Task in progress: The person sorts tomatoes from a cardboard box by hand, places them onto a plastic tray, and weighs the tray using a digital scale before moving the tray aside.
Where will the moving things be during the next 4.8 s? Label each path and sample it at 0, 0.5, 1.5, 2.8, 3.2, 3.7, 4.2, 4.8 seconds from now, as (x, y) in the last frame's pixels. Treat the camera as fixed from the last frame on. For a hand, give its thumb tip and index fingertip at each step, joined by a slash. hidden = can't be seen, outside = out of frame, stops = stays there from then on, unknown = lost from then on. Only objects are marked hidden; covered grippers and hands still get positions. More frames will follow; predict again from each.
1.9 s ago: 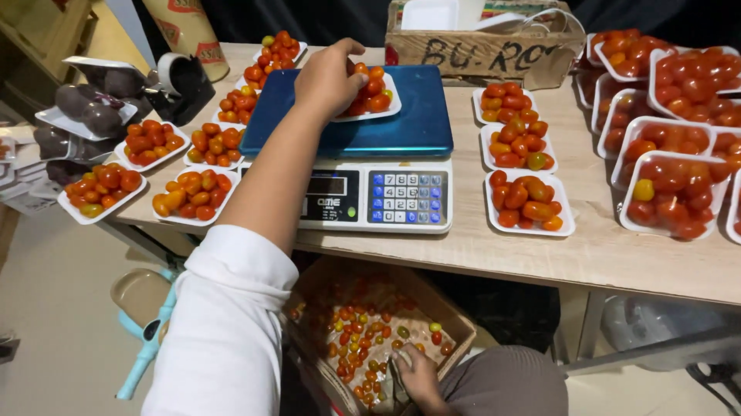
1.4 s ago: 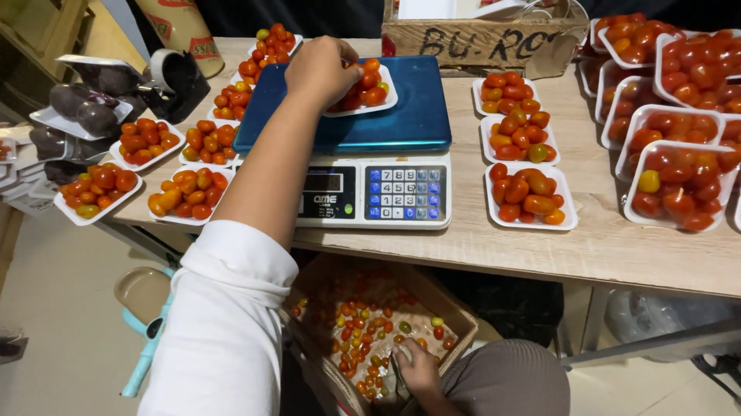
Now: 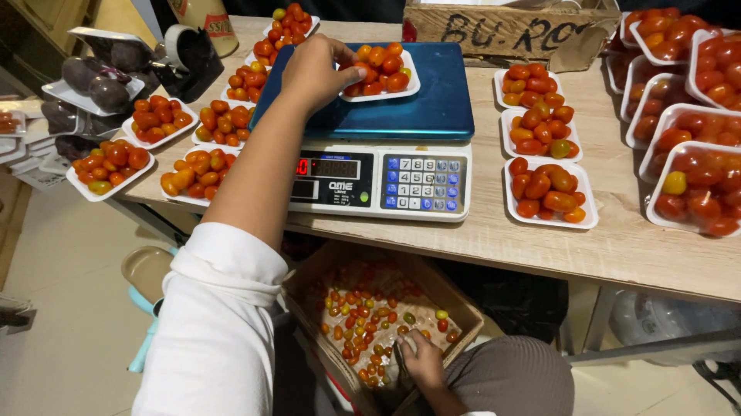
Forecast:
olive-beige cloth: (401, 370) (393, 371) (392, 354) (400, 352) (400, 350) (396, 354) (393, 354) (389, 341)
orange-red cherry tomato: hidden hidden hidden hidden hidden hidden (365, 286) (373, 310)
left hand: (364, 71)/(353, 64) (313, 141)/(309, 155) (348, 305)/(347, 307) (368, 297)/(368, 303) (373, 300)/(375, 306) (374, 290)/(368, 297) (356, 293)/(369, 282) (400, 329)/(403, 330)
right hand: (401, 339)/(403, 339) (401, 336)/(403, 337) (406, 337)/(410, 332) (408, 336)/(415, 333) (408, 338)/(412, 333) (407, 337)/(412, 332) (421, 315)/(419, 317) (398, 311)/(394, 321)

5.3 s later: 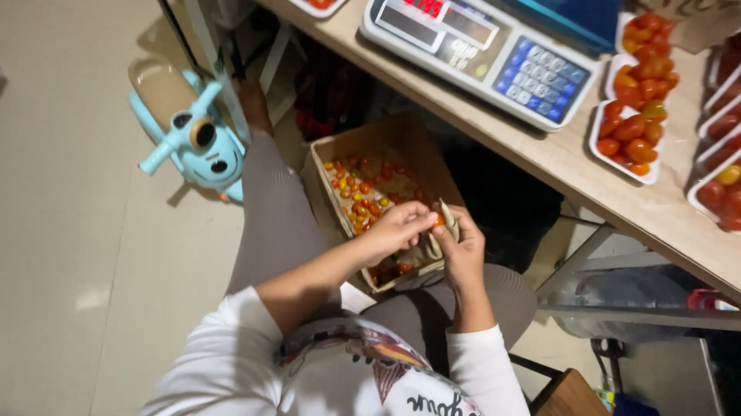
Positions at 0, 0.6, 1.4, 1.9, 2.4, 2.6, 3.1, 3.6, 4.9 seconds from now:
olive-beige cloth: (440, 231) (441, 259) (426, 255) (411, 251) (414, 245) (416, 248) (435, 239) (461, 257) (453, 238)
orange-red cherry tomato: (438, 220) (428, 236) (413, 229) (392, 225) (399, 222) (416, 195) (477, 99) outside hidden
open cardboard box of tomatoes: (380, 199) (380, 199) (380, 199) (380, 199) (380, 199) (380, 199) (380, 199) (380, 199) (387, 212)
left hand: (433, 217)/(433, 222) (427, 219)/(435, 237) (411, 216)/(411, 247) (387, 205)/(393, 234) (392, 212)/(390, 236) (407, 226)/(397, 240) (482, 106)/(482, 99) outside (358, 207)/(357, 204)
right hand: (433, 224)/(439, 212) (444, 233)/(445, 241) (422, 229)/(428, 236) (400, 230)/(405, 230) (403, 228)/(405, 218) (412, 223)/(418, 231) (451, 214)/(450, 212) (475, 240)/(474, 236) (479, 220)/(481, 216)

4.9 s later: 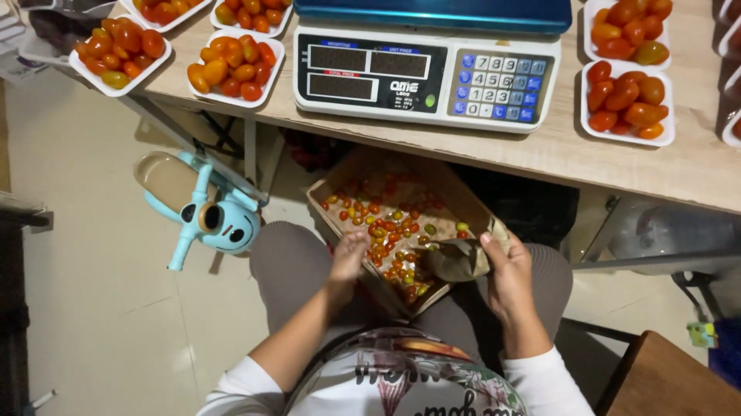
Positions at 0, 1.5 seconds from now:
olive-beige cloth: (463, 257) (477, 285)
open cardboard box of tomatoes: (399, 229) (396, 210)
right hand: (483, 232)/(485, 225) (510, 268)/(511, 268)

